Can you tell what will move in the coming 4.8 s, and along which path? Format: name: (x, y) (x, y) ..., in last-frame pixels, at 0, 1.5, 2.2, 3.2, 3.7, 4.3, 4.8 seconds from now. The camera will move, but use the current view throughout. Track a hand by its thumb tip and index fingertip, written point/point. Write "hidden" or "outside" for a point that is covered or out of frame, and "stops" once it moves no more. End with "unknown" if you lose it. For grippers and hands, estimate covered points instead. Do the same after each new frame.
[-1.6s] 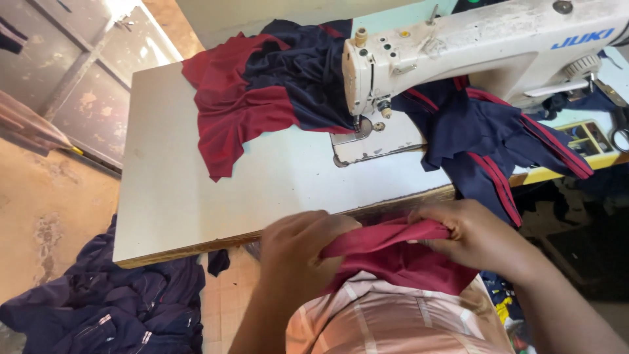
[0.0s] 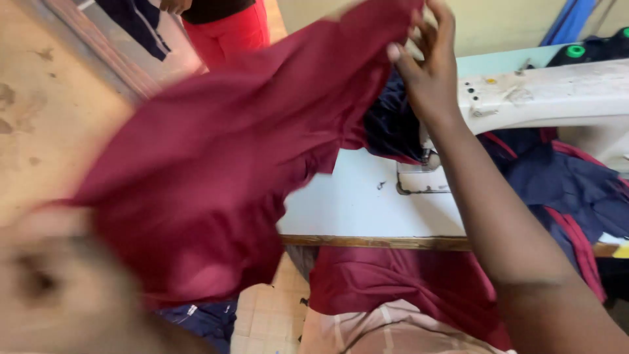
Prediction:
maroon fabric panel: (226, 172) (359, 177) (350, 186) stops
navy fabric piece with red stripes: (555, 211) (559, 186) (455, 248) (492, 304) (481, 308) (441, 309) (441, 309)
navy fabric piece with red stripes: hidden hidden (549, 205) (549, 205) (542, 220) (522, 245) (484, 248)
left hand: (134, 208)/(156, 225) (415, 185)/(413, 172) (447, 239)/(463, 239) (425, 317)/(431, 294) (460, 300)/(468, 285) (505, 318)/(495, 237) (461, 255)/(477, 246)
right hand: (390, 56)/(407, 30) (538, 186)/(541, 186) (488, 244)/(477, 240) (595, 303)/(596, 316) (582, 270)/(603, 270) (540, 256)/(524, 264) (530, 274)/(499, 239)

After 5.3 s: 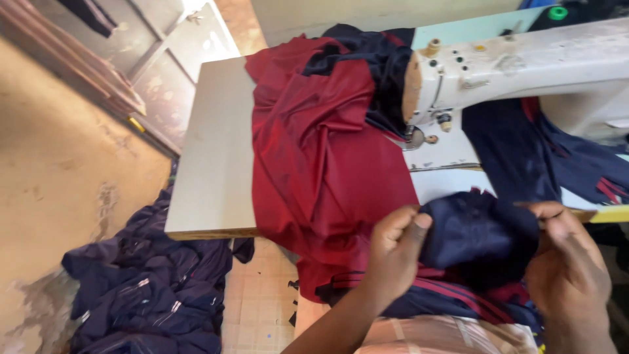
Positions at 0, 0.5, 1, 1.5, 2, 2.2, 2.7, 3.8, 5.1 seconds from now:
maroon fabric panel: (329, 177) (329, 177) (329, 177) (299, 97) (301, 98) (302, 95) (297, 120) (298, 116) (291, 121)
navy fabric piece with red stripes: (477, 236) (471, 241) (351, 211) (345, 188) (355, 191) (354, 190) (360, 209) (343, 198) (336, 161)
left hand: (429, 220)/(432, 233) (364, 229)/(356, 219) (389, 144)/(386, 141) (341, 115)/(334, 115) (338, 114)/(333, 111) (340, 116)/(334, 110) (392, 151)/(389, 147) (434, 152)/(421, 130) (411, 175)/(398, 129)
right hand: (547, 240)/(516, 214) (626, 224)/(610, 224) (401, 279)/(396, 275) (414, 236)/(411, 255) (436, 225)/(442, 231) (436, 218)/(433, 200) (422, 296)/(415, 299) (591, 143)/(593, 138) (503, 160)/(503, 149)

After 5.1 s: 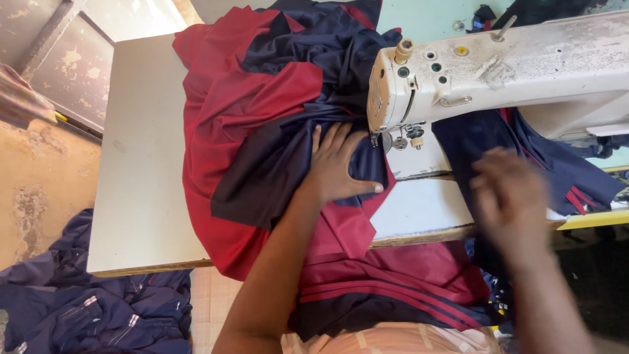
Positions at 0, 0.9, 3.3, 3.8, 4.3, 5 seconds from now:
maroon fabric panel: (231, 138) (223, 141) hidden hidden hidden (180, 241)
navy fabric piece with red stripes: (295, 172) (287, 130) hidden hidden hidden (297, 243)
left hand: (380, 189)/(365, 134) (360, 140)/(343, 87) unknown
right hand: (482, 181)/(482, 168) (565, 155)/(570, 138) outside outside outside (483, 224)/(487, 230)

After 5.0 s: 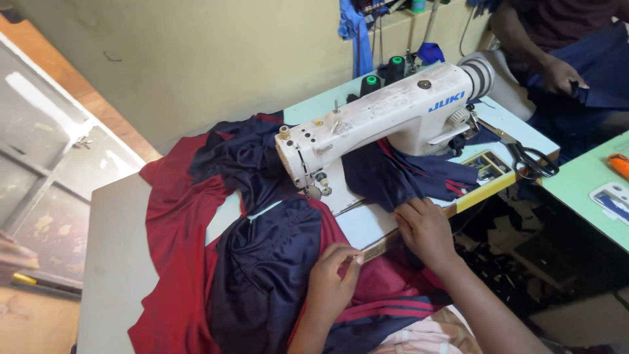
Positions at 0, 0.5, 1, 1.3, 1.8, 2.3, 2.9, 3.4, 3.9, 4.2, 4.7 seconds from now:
navy fabric piece with red stripes: (265, 270) (278, 280) (273, 292) (286, 292) (244, 307) (288, 292) (274, 290) (278, 291) (277, 280) (262, 279) (259, 269)
left hand: (359, 259)/(362, 257) (334, 255)/(346, 245) (304, 278)/(313, 229) (290, 269)/(292, 281) (132, 266)/(160, 253) (313, 243)/(303, 234) (301, 236)/(294, 233) (323, 222)/(317, 219) (347, 238)/(339, 215) (319, 220)/(312, 201) (321, 207)/(315, 190)
right hand: (394, 215)/(400, 219) outside (326, 273)/(323, 267) (328, 266)/(339, 268) outside (347, 286)/(350, 288) (354, 297)/(362, 306) (337, 293)/(357, 310) (354, 282)/(363, 296) (404, 180)/(405, 177) (432, 161)/(429, 154)

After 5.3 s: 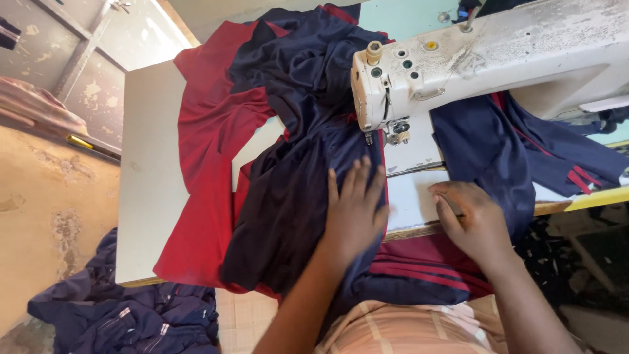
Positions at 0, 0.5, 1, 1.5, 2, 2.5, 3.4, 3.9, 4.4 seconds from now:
maroon fabric panel: (206, 211) (201, 226) (201, 243) (204, 234) (203, 236) (201, 220) (221, 190) (208, 196) (229, 128)
navy fabric piece with red stripes: (300, 211) (301, 217) (287, 221) (311, 232) (315, 223) (312, 203) (292, 127) (299, 131) (320, 82)
left hand: (393, 208)/(383, 171) (328, 273)/(327, 262) (323, 236)/(302, 231) (370, 302)/(371, 296) (398, 316)/(396, 320) (391, 230)/(379, 195) (375, 147)/(356, 98) (304, 190)/(271, 162) (312, 129)/(319, 113)
right hand: (440, 198)/(435, 191) (365, 189)/(371, 191) (337, 263)/(334, 246) (379, 298)/(371, 288) (384, 284)/(386, 292) (384, 245)/(378, 266) (576, 131)/(572, 114) unknown

